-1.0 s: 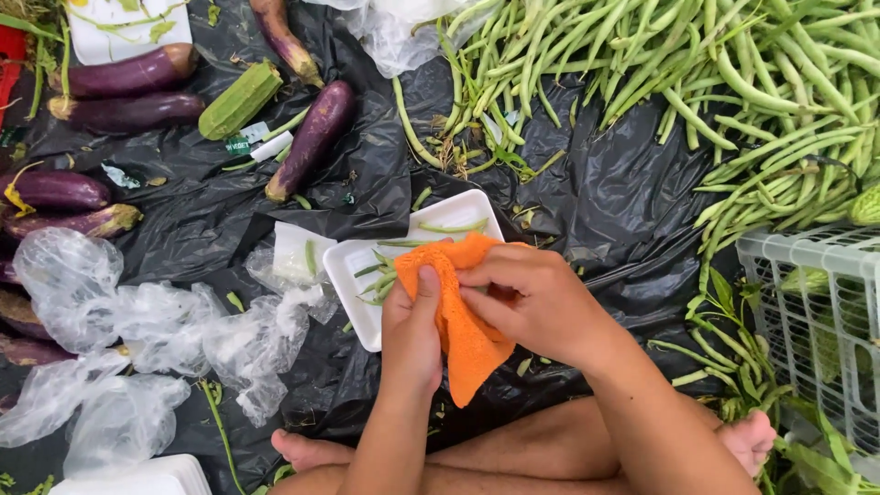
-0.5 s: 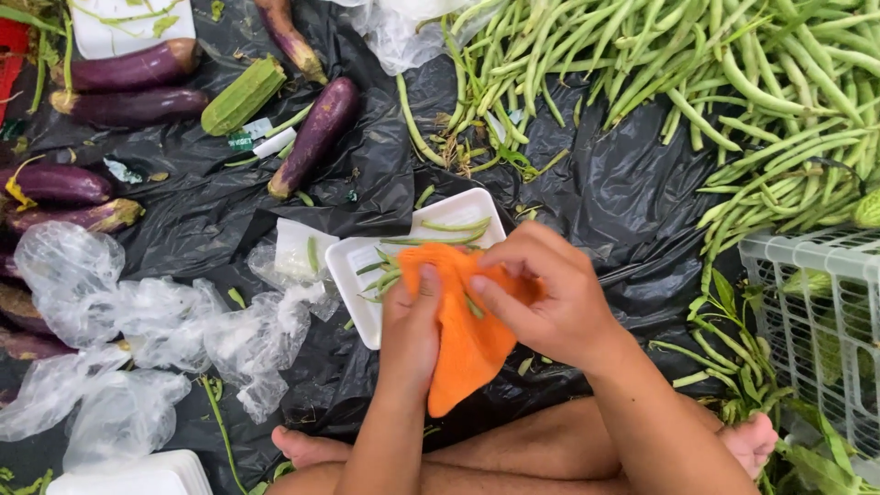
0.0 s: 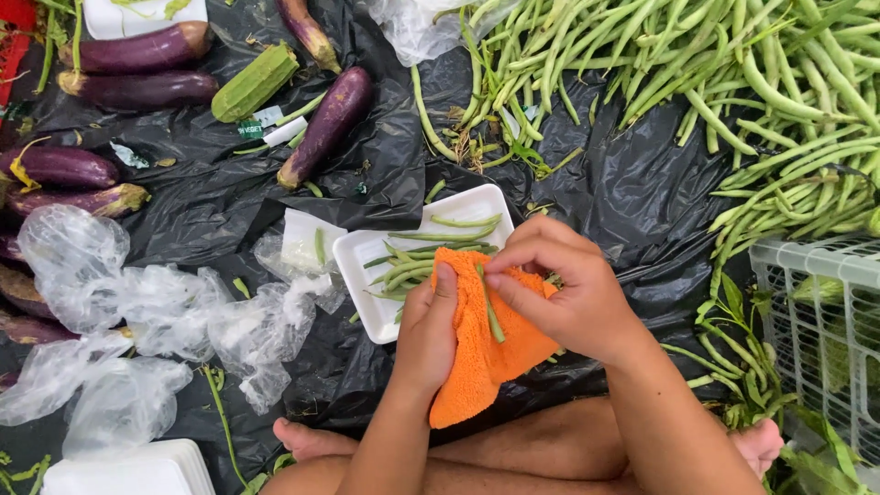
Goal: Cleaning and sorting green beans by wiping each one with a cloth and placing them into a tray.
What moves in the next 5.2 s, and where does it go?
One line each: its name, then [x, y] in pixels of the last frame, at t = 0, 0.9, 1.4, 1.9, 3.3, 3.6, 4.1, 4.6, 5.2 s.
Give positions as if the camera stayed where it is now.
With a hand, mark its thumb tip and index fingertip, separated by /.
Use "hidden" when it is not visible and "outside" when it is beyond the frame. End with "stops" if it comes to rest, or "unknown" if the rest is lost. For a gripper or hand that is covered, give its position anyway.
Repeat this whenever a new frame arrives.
orange cloth: [478, 337] [538, 412] [529, 413] [501, 356] [502, 349] [503, 350] [499, 351] stops
green bean: [490, 305] [607, 194] hidden hidden hidden hidden hidden hidden hidden
bunch of green beans: [789, 190] [789, 190] [789, 190] [789, 190] [789, 190] [822, 177] [782, 187] [757, 179] [653, 197]
left hand: [440, 260]/[477, 312] [561, 369]/[567, 381] [554, 374]/[555, 389] [491, 287]/[497, 333] [489, 289]/[509, 302] [494, 292]/[514, 301] [493, 293]/[512, 302] [496, 292]/[512, 306] [490, 287]/[500, 314]
right hand: [492, 279]/[484, 266] [625, 200]/[647, 189] [470, 285]/[465, 258] [530, 218]/[541, 170] [754, 171]/[837, 146] [744, 172]/[822, 156] [715, 193]/[766, 162] [708, 206]/[754, 156] [624, 244]/[625, 206]

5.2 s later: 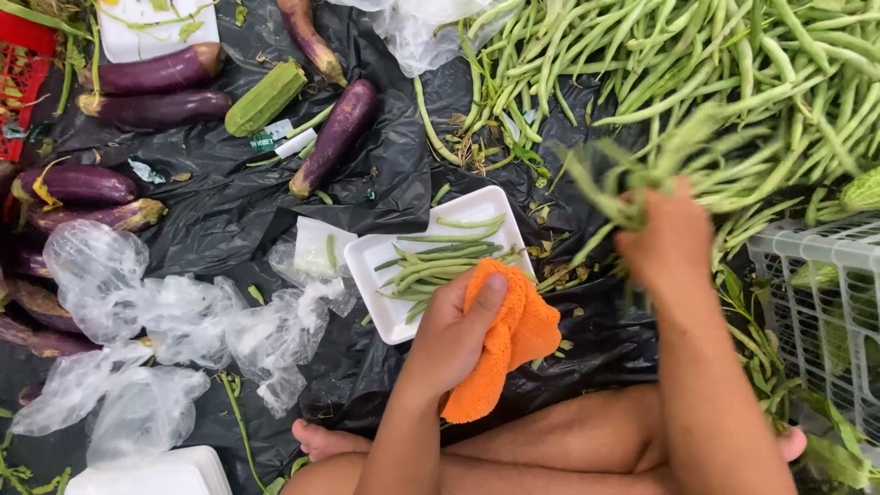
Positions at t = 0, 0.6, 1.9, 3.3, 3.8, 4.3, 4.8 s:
orange cloth: [503, 337] [485, 323] [469, 288] [462, 274] [478, 313] [490, 337] [488, 339]
bunch of green beans: [649, 186] [631, 205] stops
green bean: hidden hidden [495, 241] [446, 268] [461, 283] [493, 310] [490, 339]
left hand: [498, 278]/[509, 305] [462, 261]/[474, 305] [385, 249]/[438, 238] [425, 257]/[426, 258] [447, 270]/[464, 283] [466, 279]/[497, 287] [462, 278]/[495, 290]
right hand: [627, 238]/[627, 202] [634, 213]/[669, 167] [517, 267]/[530, 251] [466, 286]/[465, 277] [496, 291]/[503, 249] [499, 279]/[492, 263] [498, 283]/[493, 276]

